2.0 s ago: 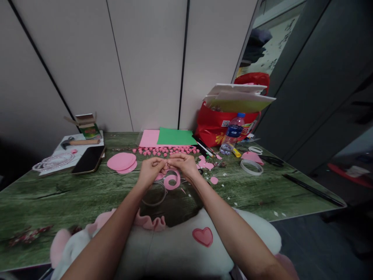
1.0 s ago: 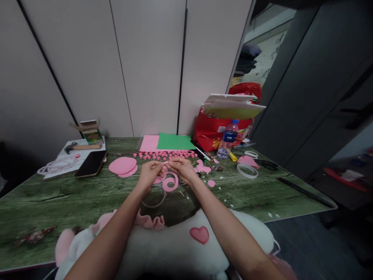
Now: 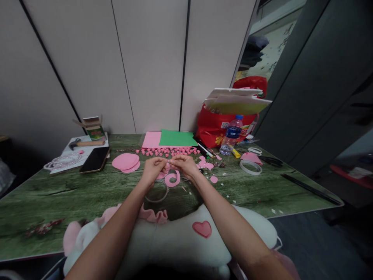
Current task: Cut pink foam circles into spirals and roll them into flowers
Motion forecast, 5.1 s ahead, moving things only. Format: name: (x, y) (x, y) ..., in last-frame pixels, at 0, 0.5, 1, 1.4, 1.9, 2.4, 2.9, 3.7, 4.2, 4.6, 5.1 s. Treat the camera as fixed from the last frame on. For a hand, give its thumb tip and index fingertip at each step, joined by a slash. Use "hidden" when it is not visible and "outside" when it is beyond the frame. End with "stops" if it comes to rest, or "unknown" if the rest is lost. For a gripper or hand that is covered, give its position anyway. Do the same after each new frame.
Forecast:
left hand: (170, 161)/(168, 163) (168, 160)/(167, 163) (169, 161)/(168, 163) (170, 161)/(169, 164) (169, 161)/(169, 164) (173, 166)/(172, 169) (172, 168)/(172, 172) (165, 169)/(163, 170) (166, 171)/(166, 174) stops
right hand: (171, 161)/(173, 159) (172, 161)/(172, 159) (172, 162)/(172, 158) (172, 162)/(173, 160) (171, 162)/(172, 159) (174, 167)/(175, 163) (175, 170)/(175, 166) (169, 168)/(169, 163) stops

